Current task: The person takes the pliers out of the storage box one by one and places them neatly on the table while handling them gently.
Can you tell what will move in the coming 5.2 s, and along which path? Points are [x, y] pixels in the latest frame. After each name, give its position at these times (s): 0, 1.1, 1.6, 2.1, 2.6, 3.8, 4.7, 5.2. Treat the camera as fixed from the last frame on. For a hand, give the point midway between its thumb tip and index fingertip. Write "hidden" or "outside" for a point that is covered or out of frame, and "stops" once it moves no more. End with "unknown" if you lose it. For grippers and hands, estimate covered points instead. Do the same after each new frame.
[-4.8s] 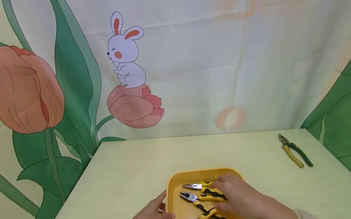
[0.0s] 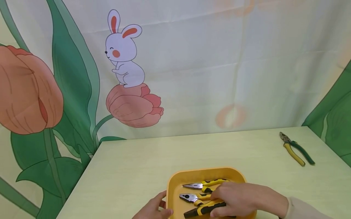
yellow-black pliers with dark jaws: [208, 207] [214, 207] [215, 203] [217, 198] [220, 189] [236, 171] [247, 159] [254, 152]
right hand: [202, 198] [206, 197] [207, 193] [208, 187] [214, 179] [230, 164] [239, 155] [245, 149]

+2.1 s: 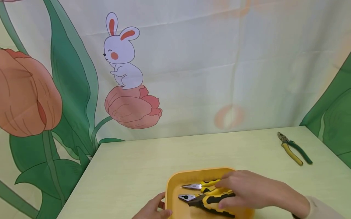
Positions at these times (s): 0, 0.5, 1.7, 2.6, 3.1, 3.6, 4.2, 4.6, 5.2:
yellow-black pliers with dark jaws: [215, 198] [218, 189] [234, 171] [244, 159] [252, 152] [259, 146] [264, 140] [268, 140] [272, 134]
right hand: [207, 187] [212, 179] [228, 164] [236, 155] [243, 149] [249, 144] [253, 140] [256, 138] [259, 135]

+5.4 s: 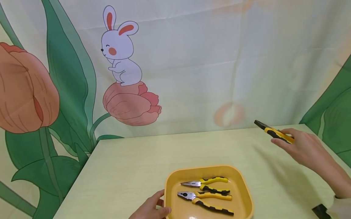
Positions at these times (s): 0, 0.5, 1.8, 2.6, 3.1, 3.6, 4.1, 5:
yellow-black pliers with dark jaws: [274, 133] [275, 133] [273, 142] [270, 141] [269, 142] stops
right hand: [260, 133] [262, 133] [259, 141] [255, 142] [254, 142] [254, 144] [253, 149] [253, 148]

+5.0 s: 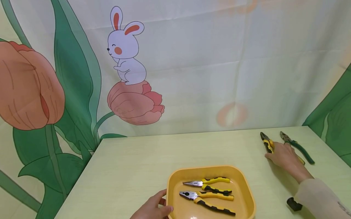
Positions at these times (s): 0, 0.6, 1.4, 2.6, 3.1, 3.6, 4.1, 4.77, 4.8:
right hand: [256, 149] [257, 148] [257, 151] [257, 151] [257, 152] [257, 152] [248, 150] [233, 154] [232, 154]

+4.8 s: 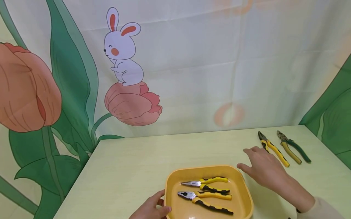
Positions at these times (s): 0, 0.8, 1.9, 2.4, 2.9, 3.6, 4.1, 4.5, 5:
right hand: [230, 154] [215, 167] [201, 185] [201, 192] [201, 194] [201, 195] [202, 197] [201, 195] [200, 193]

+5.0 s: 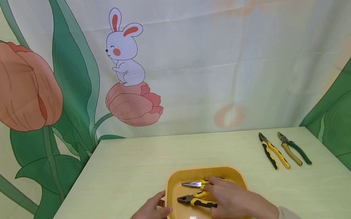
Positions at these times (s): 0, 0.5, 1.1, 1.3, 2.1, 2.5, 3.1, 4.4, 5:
yellow-black combination pliers with silver jaws: [201, 200] [200, 198] [199, 197] [199, 197] [202, 196] [205, 196] [209, 193] [234, 163] [247, 152]
right hand: [201, 194] [196, 192] [195, 192] [195, 192] [199, 192] [203, 192] [205, 187] [227, 161] [239, 151]

